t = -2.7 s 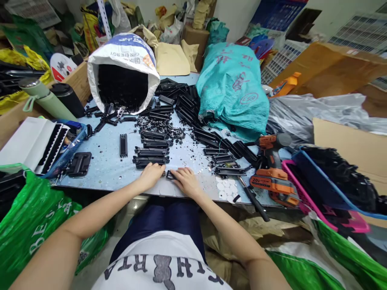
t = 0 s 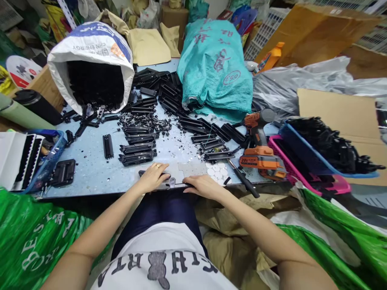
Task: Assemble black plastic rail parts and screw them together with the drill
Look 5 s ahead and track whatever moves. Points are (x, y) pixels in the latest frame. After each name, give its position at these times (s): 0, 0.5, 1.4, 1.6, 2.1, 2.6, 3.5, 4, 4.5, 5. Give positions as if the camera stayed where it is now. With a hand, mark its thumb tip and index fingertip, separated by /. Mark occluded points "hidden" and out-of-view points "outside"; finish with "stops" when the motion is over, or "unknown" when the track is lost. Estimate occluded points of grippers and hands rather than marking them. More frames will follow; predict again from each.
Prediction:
flat black plastic rail: (154, 176) (151, 177) (163, 168) (163, 168) (163, 170) (163, 168) (162, 172) (161, 173) (159, 176) (162, 181)
short black plastic link arm: hidden hidden (156, 179) (156, 179) (155, 179) (155, 178) (150, 176) (149, 176) (152, 176) (167, 185)
black plastic channel rail: (180, 185) (177, 179) (186, 178) (186, 178) (186, 178) (186, 178) (186, 178) (186, 178) (186, 178) (178, 185)
left hand: (169, 174)/(171, 167) (169, 183)/(167, 171) (167, 136)/(168, 137) (155, 148)/(157, 145) (149, 169)/(154, 164) (149, 173)/(152, 166) (156, 179)/(152, 182) (154, 179)/(151, 182) (156, 180)/(153, 177) (165, 173)/(158, 176)
right hand: (183, 190)/(182, 183) (178, 182)/(179, 177) (188, 136)/(184, 135) (182, 134)/(181, 136) (178, 164)/(176, 164) (177, 174)/(173, 166) (152, 172)/(145, 165) (152, 174)/(146, 165) (158, 180)/(156, 168) (176, 187)/(186, 181)

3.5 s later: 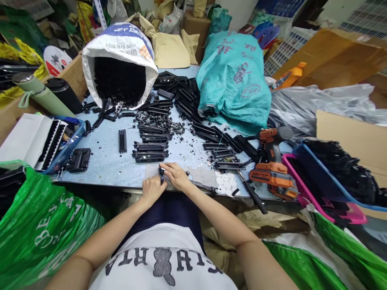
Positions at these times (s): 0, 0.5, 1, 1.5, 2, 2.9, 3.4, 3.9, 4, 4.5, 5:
orange and black cordless drill: (273, 151) (273, 151) (273, 151) (273, 151) (273, 151) (273, 151) (273, 151) (275, 143) (273, 140) (163, 109) (158, 110)
flat black plastic rail: (172, 173) (171, 174) (169, 176) (172, 182) (171, 178) (171, 204) hidden hidden hidden hidden hidden
short black plastic link arm: (161, 175) (160, 175) (163, 175) (177, 186) (175, 182) hidden hidden hidden hidden hidden hidden
black plastic channel rail: (201, 186) (201, 186) (201, 186) (192, 188) (196, 179) hidden hidden hidden hidden hidden hidden
left hand: (166, 179)/(162, 181) (164, 179)/(160, 181) (166, 180)/(163, 177) (177, 174)/(169, 176) (171, 172)/(162, 175) (171, 220)/(174, 191) (165, 141)/(157, 133) (165, 142)/(157, 131) (168, 145)/(160, 133) (174, 150)/(167, 138) (174, 150)/(168, 138)
right hand: (165, 172)/(159, 164) (164, 173)/(159, 164) (170, 180)/(169, 168) (187, 190)/(196, 185) (174, 187)/(176, 176) (180, 177)/(183, 165) unknown

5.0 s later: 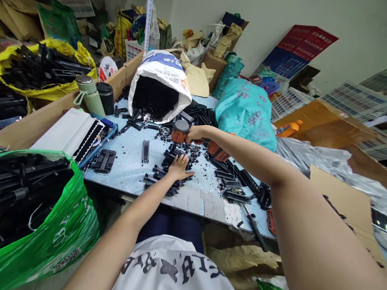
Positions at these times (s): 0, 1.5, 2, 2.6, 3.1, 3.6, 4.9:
orange and black cordless drill: (196, 138) (195, 155) (187, 162) (171, 173) (211, 159) (220, 151) (216, 175)
left hand: (195, 173)/(188, 159) (186, 195)/(181, 175) (186, 196)/(182, 176) (186, 196)/(181, 176) (183, 180)/(172, 164) (182, 161)/(183, 154) (175, 199)/(175, 175)
right hand: (188, 145)/(190, 143) (188, 163)/(189, 162) (181, 171)/(183, 168) (168, 181)/(170, 178) (198, 165)/(196, 163) (211, 157)/(213, 156) (205, 184)/(207, 181)

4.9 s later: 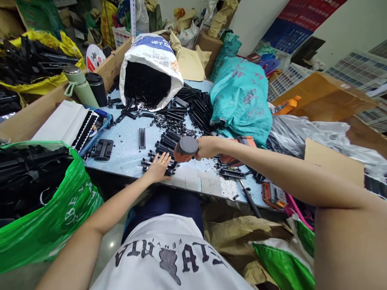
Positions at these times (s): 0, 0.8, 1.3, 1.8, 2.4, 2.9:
orange and black cordless drill: (206, 150) (205, 165) (275, 167) (275, 173) hidden hidden
left hand: (172, 179)/(171, 158) (171, 178)/(172, 161) (172, 176)/(172, 158) (163, 171)/(160, 162) (156, 173)/(155, 174) (163, 162)/(161, 164)
right hand: (197, 159)/(199, 158) (195, 176)/(194, 170) (260, 159)/(263, 162) (278, 158)/(303, 161) (179, 142)/(176, 138) (164, 158)/(163, 147)

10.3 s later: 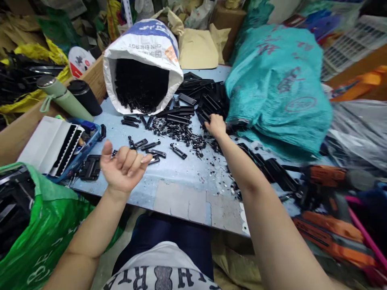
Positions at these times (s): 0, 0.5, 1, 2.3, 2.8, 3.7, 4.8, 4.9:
flat black plastic rail: (204, 119) (197, 126) (189, 183) (187, 174) (198, 206) (186, 200) (181, 198) (182, 199)
short black plastic link arm: hidden hidden hidden (163, 203) (185, 194) (183, 196) (174, 215) (174, 216)
left hand: (107, 137)/(119, 167) (131, 150)/(135, 164) (149, 169)/(148, 161) (163, 207)/(162, 206) (184, 199)/(188, 188) (179, 198)/(182, 186) (180, 202)/(184, 191) (180, 202)/(184, 192)
right hand: (206, 123)/(209, 120) (197, 133)/(202, 129) (188, 192)/(188, 182) (183, 176)/(183, 166) (200, 198)/(195, 184) (190, 205)/(187, 187) (247, 165)/(253, 164) (253, 170)/(255, 167)

